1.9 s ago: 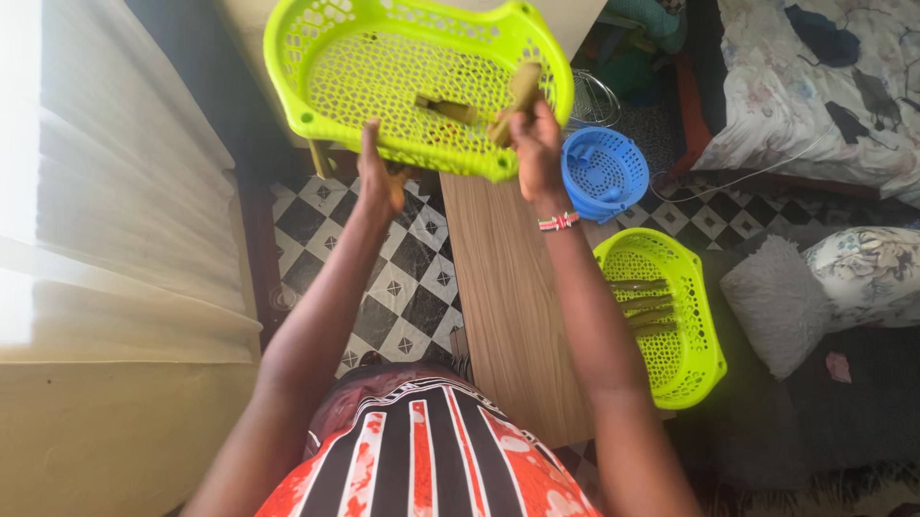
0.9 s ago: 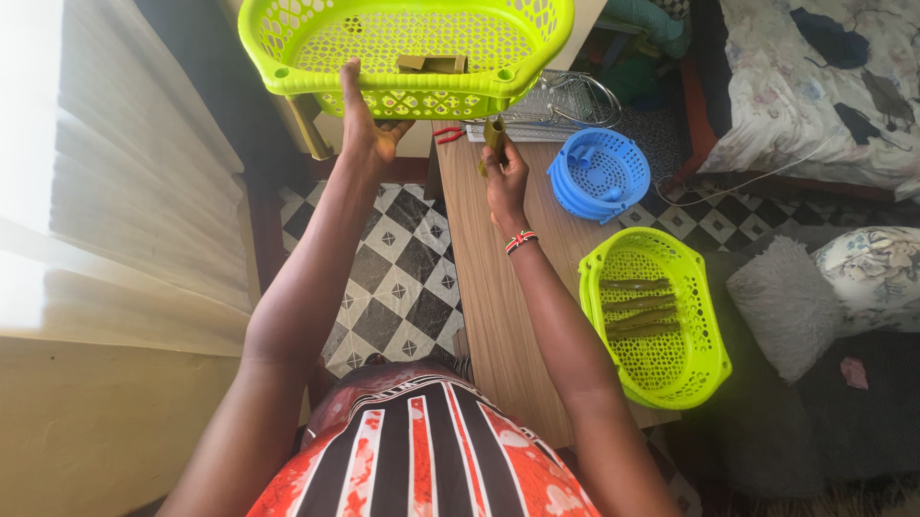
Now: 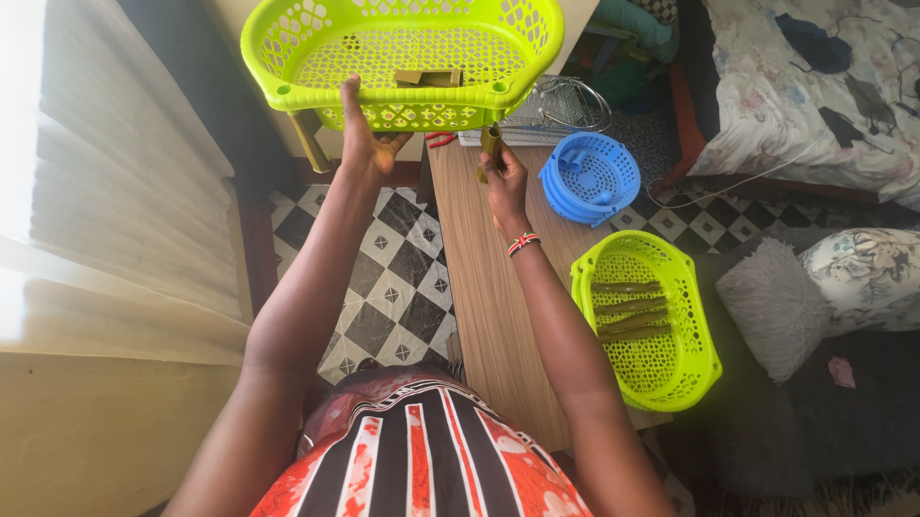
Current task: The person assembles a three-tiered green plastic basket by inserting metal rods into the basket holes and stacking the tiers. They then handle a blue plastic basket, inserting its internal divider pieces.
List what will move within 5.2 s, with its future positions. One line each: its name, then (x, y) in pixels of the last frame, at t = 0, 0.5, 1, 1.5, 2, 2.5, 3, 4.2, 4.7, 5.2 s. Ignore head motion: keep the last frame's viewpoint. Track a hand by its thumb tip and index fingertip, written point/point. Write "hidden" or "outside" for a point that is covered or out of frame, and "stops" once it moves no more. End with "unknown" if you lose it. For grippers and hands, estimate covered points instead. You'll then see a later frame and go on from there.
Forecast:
lime green plastic basket: (402, 55) (404, 59) (407, 63) (416, 82) (423, 93) (464, 99) (448, 108) (456, 96) (447, 57) (447, 67)
short olive plastic leg: (489, 151) (489, 156) (495, 160) (496, 185) (479, 211) (443, 208) (410, 218) (354, 154) hidden hidden
short olive plastic leg: (428, 78) (429, 82) (435, 90) (441, 111) (443, 128) (468, 135) (464, 142) (607, 137) (519, 162) (515, 157)
left hand: (352, 79)/(366, 90) (359, 81)/(372, 92) (370, 90)/(375, 102) (385, 118)/(390, 126) (381, 127)/(380, 136) (405, 171)/(402, 175) (460, 195)/(455, 193) (394, 146)/(407, 140) (355, 77)/(382, 88) (353, 90)/(380, 100)
right hand: (484, 156)/(489, 137) (482, 159)/(487, 140) (495, 156)/(503, 134) (532, 145)/(512, 143) (550, 160)/(520, 153) (541, 176)/(529, 163) (517, 188)/(547, 191) (605, 137)/(611, 109) (531, 165)/(516, 164) (515, 164)/(511, 155)

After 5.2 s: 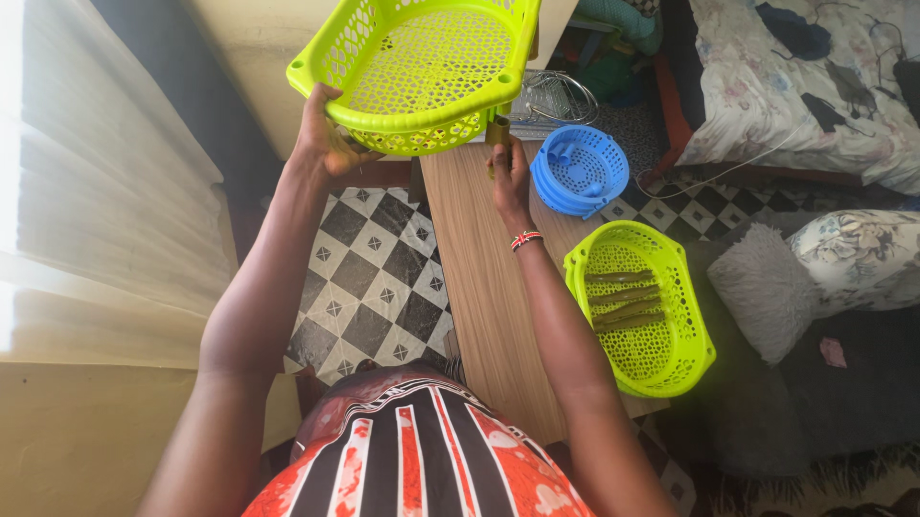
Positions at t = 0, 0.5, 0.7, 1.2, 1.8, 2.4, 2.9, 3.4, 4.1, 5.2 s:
lime green plastic basket: (424, 60) (425, 88) (431, 117) (476, 210) (482, 237) (479, 235) (481, 226) (471, 214) (502, 191) (526, 185)
short olive plastic leg: (497, 141) (498, 170) (503, 198) hidden hidden hidden hidden hidden hidden hidden
left hand: (337, 89)/(364, 99) (350, 126)/(365, 136) (368, 157)/(380, 159) (453, 290)/(438, 276) (484, 302)/(469, 297) (449, 302)/(456, 309) (410, 201)/(407, 189) (443, 151)/(445, 139) (465, 138)/(465, 134) (501, 142)/(497, 132)
right hand: (498, 147)/(494, 140) (508, 156)/(502, 155) (516, 185)/(506, 183) (558, 268)/(551, 263) (539, 280)/(550, 285) (543, 282)/(540, 281) (543, 274)/(533, 282) (537, 261)/(534, 269) (564, 226)/(564, 232) (586, 213)/(593, 210)

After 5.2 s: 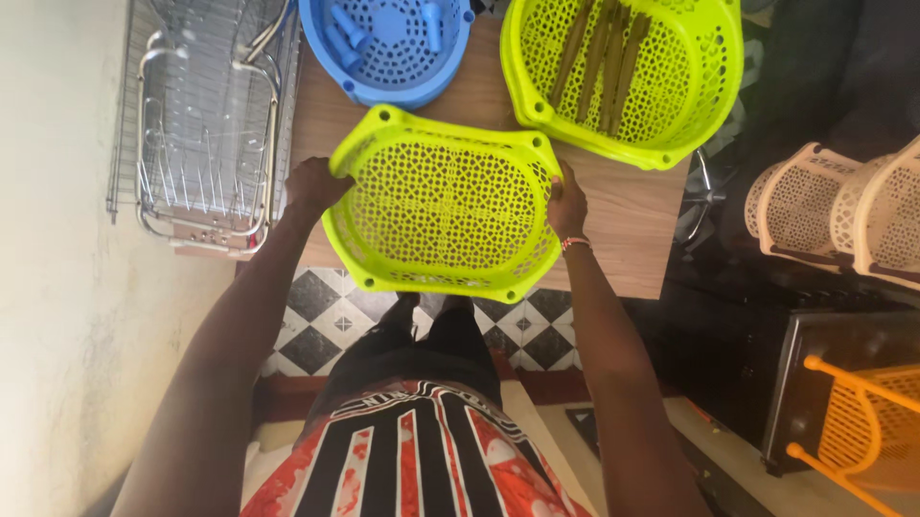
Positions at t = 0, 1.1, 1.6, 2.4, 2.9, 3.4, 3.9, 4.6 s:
lime green plastic basket: (443, 204) (434, 244) (441, 215) (441, 145) (440, 163) (425, 229) (374, 330) (228, 349)
left hand: (352, 175)/(333, 161) (387, 151)/(365, 149) (372, 143)/(359, 127) (355, 195)/(343, 195) (354, 212)/(337, 208) (346, 282)/(320, 284) (317, 406)/(272, 398) (485, 372)/(485, 362)
right hand: (557, 175)/(561, 161) (525, 174)/(532, 166) (540, 167)/(561, 163) (525, 212)/(552, 203) (525, 230)/(549, 223) (518, 291)/(535, 287) (562, 376)/(558, 367) (558, 391)/(552, 375)

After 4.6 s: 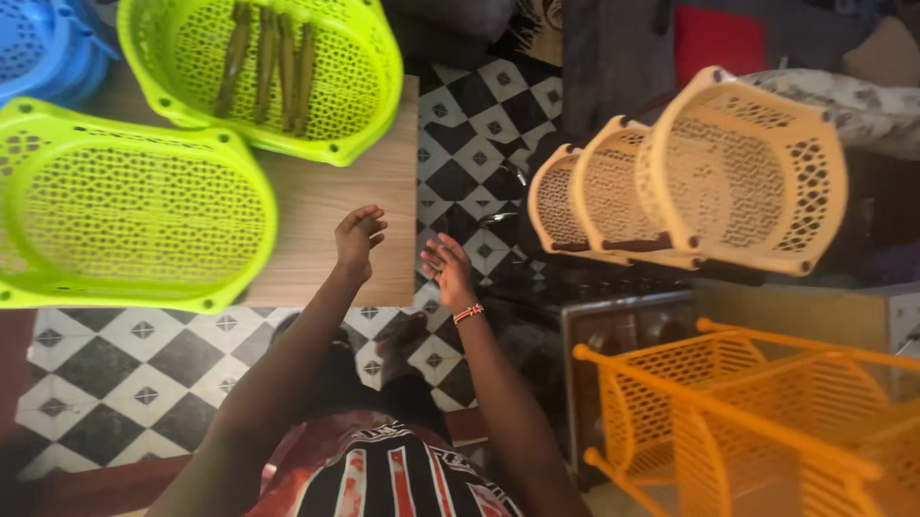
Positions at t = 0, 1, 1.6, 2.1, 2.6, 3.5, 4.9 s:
lime green plastic basket: (126, 207) (126, 207) (126, 207) (126, 207) (132, 119) (282, 250) (349, 273)
stack of lime green baskets: (262, 69) (306, 49) outside outside outside outside (88, 141)
bunch of long olive rods: (267, 68) outside outside outside outside outside (111, 161)
left hand: (374, 218)/(375, 210) (336, 158)/(324, 140) (367, 44)/(359, 29) outside (266, 58)/(258, 84) (407, 180)/(399, 199) (421, 309)/(420, 338)
right hand: (444, 246)/(442, 236) (417, 133)/(436, 136) (506, 10)/(490, 6) outside outside outside (235, 72)/(235, 87)

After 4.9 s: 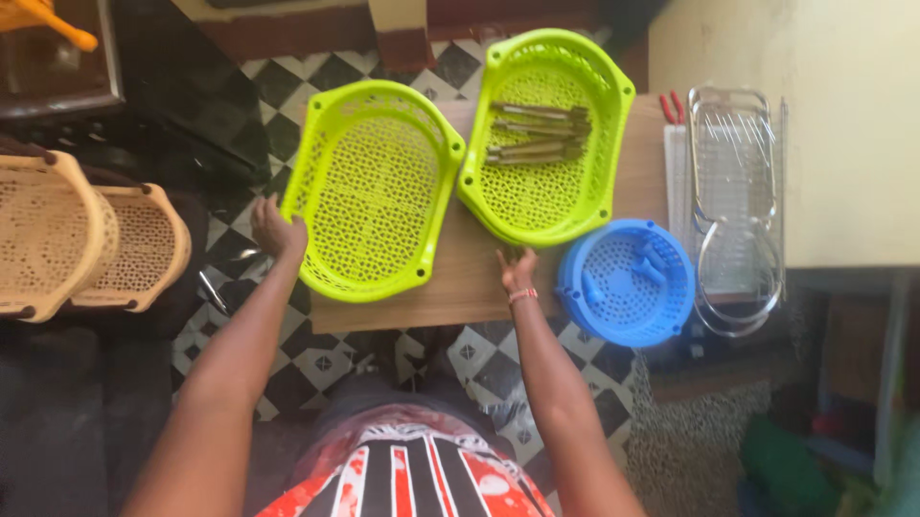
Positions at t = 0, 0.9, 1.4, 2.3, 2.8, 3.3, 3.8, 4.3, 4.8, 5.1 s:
lime green plastic basket: (371, 191) (364, 206) (389, 200) stops
stack of lime green baskets: (546, 138) (536, 133) (565, 134) (564, 137) (551, 153) stops
bunch of long olive rods: (538, 134) (545, 127) (545, 127) (545, 154) (536, 167) (492, 176) (363, 214) (418, 248) stops
long olive rod: hidden hidden hidden hidden hidden (518, 166) (482, 221) (515, 259) (500, 270) (494, 258)
left hand: (297, 218)/(275, 197) (332, 248)/(317, 227) (508, 199)/(515, 189) (537, 184)/(526, 146) (541, 190)/(524, 168) (512, 202)/(488, 171) (385, 248)/(381, 246) (442, 281)/(432, 274) (448, 286)/(425, 265) (448, 283)/(425, 261)
right hand: (530, 240)/(525, 232) (480, 253)/(488, 238) (533, 228)/(533, 221) (540, 241)/(535, 235) (556, 200)/(562, 189) (502, 188)/(500, 176) (495, 217)/(496, 206) (510, 261)/(530, 256) (506, 265)/(519, 259) (495, 256)/(498, 253)

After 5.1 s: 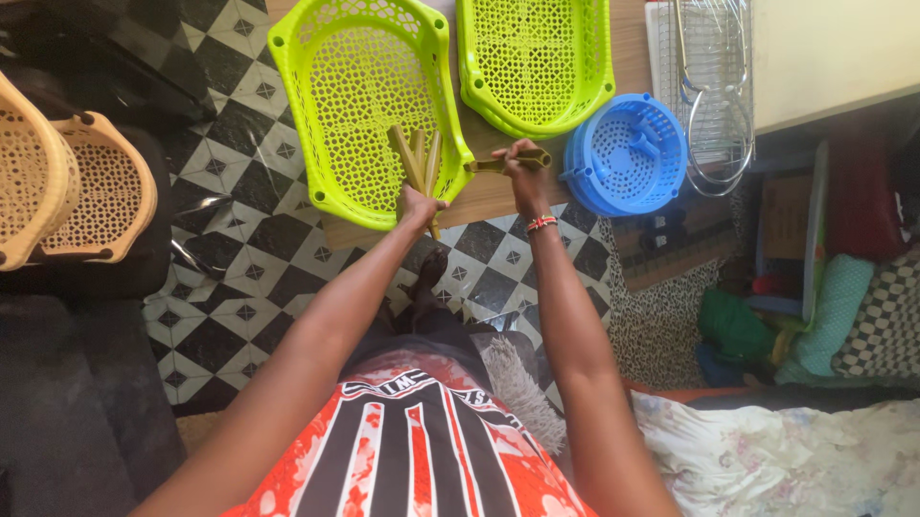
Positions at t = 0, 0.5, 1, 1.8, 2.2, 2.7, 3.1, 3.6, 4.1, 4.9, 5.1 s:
bunch of long olive rods: (418, 172) (421, 175) (399, 156) (273, 146) (281, 146) (290, 109) (302, 128) (307, 131) (306, 135) (269, 99) (294, 85)
long olive rod: (509, 162) (489, 161) (508, 139) stops
long olive rod: hidden hidden hidden (414, 118) (417, 126) (410, 146) (388, 175) (357, 153) (355, 141) (362, 161) (362, 161)
left hand: (448, 202)/(420, 183) (449, 204)/(422, 186) (415, 174)/(415, 177) (328, 158)/(322, 152) (329, 160)/(319, 155) (329, 139)/(322, 128) (342, 150)/(338, 151) (345, 148)/(342, 151) (344, 148)/(343, 148) (292, 109)/(306, 120) (315, 105)/(327, 113)
right hand: (506, 162)/(510, 159) (477, 159)/(474, 159) (466, 191)/(474, 177) (446, 95)/(422, 76) (449, 103)/(440, 90) (423, 136)/(449, 124) (390, 173)/(417, 173) (328, 142)/(348, 136) (328, 127)/(350, 120) (377, 167)/(393, 137) (406, 143)/(417, 126)

